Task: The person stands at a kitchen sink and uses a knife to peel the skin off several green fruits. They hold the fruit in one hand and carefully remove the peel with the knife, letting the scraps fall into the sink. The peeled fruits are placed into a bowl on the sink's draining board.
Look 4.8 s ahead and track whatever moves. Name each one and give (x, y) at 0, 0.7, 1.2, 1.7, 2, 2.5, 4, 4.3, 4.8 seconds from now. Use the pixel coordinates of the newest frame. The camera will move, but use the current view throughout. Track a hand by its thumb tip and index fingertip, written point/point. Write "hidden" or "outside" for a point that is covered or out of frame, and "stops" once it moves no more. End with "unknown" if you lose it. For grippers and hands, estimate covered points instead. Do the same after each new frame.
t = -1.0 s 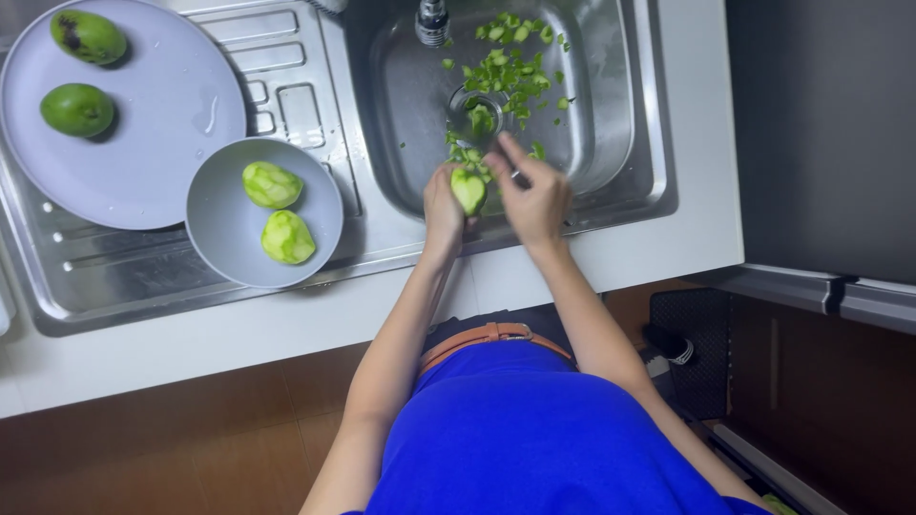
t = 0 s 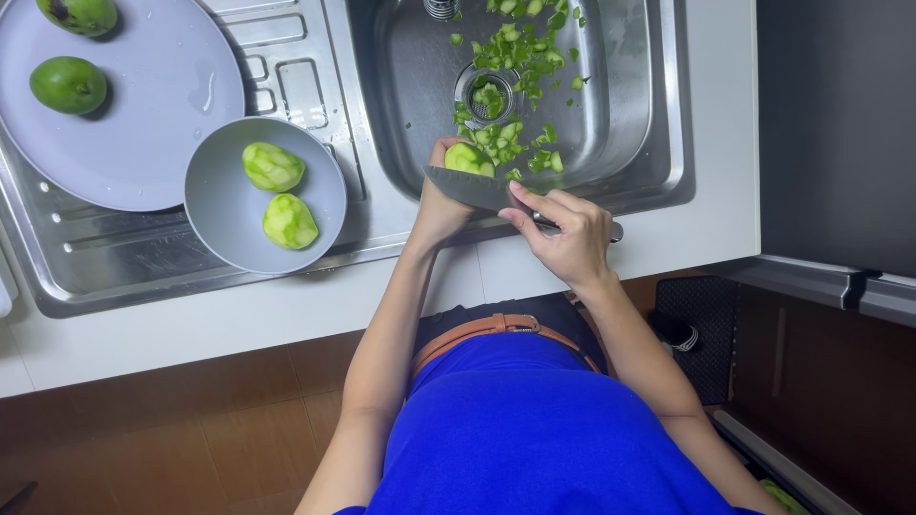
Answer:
kitchen knife with black handle: (515, 200) (514, 195) (527, 131) (502, 202) (504, 200) (478, 171) (497, 191) (540, 120) (499, 195)
left hand: (503, 193)/(470, 148) (511, 192)/(481, 153) (461, 158)/(457, 150) (432, 137)/(456, 138) (434, 138)/(459, 144) (445, 149)/(458, 147) (449, 151)/(464, 149) (439, 151)/(464, 147) (426, 132)/(460, 130)
right hand: (503, 216)/(512, 183) (499, 208)/(509, 176) (524, 145)/(529, 132) (490, 216)/(501, 185) (491, 212)/(503, 184) (463, 181)/(475, 156) (485, 195)/(496, 172) (536, 127)/(543, 121) (489, 199)/(499, 173)

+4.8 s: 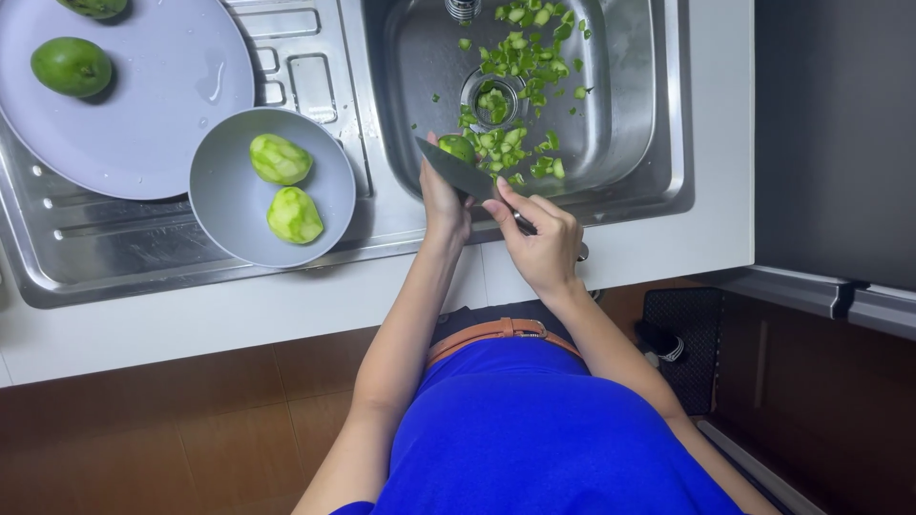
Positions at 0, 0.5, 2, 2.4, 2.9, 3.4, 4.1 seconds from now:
kitchen knife with black handle: (498, 197) (496, 202) (501, 199) (475, 172) (480, 177) (513, 183) (494, 190)
left hand: (426, 135)/(458, 136) (424, 132)/(457, 138) (431, 141)/(461, 149) (440, 153)/(460, 152) (431, 152)/(456, 154) (435, 147)/(463, 167) (437, 155)/(461, 167)
right hand: (488, 202)/(499, 177) (483, 215)/(497, 190) (488, 210)/(502, 185) (465, 182)/(477, 161) (474, 185)/(482, 167) (516, 182)/(519, 176) (480, 192)/(495, 188)

